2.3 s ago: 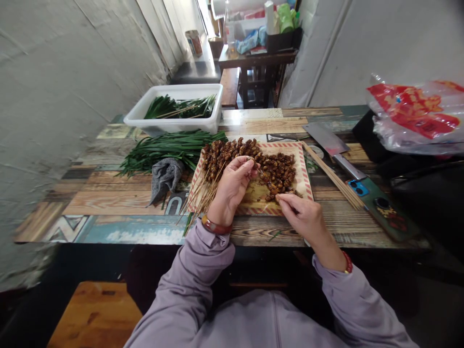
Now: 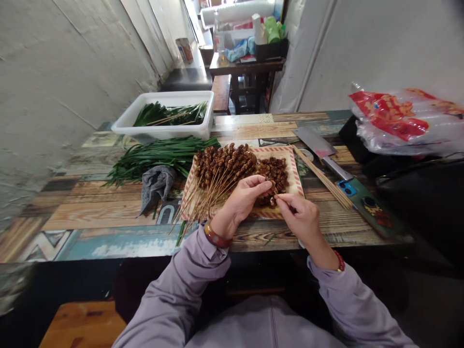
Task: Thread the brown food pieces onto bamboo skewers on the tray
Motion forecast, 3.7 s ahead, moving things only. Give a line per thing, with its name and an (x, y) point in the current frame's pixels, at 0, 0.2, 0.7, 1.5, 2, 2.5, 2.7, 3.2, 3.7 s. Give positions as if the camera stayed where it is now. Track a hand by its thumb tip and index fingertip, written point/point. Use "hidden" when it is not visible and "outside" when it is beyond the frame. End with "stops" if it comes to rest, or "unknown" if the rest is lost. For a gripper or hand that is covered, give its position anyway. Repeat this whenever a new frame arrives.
thin bamboo skewer: (274, 195) (275, 195) (268, 193) (264, 192) (265, 193) stops
brown food piece: (272, 189) (275, 189) (257, 172) (247, 165) (249, 169) (250, 167) (251, 167) (251, 167) (258, 172)
left hand: (273, 184)/(269, 187) (276, 186)/(274, 189) (257, 170)/(259, 171) (244, 164)/(246, 161) (248, 168)/(250, 162) (251, 168)/(253, 164) (250, 168)/(253, 164) (251, 167)/(253, 162) (257, 173)/(259, 168)

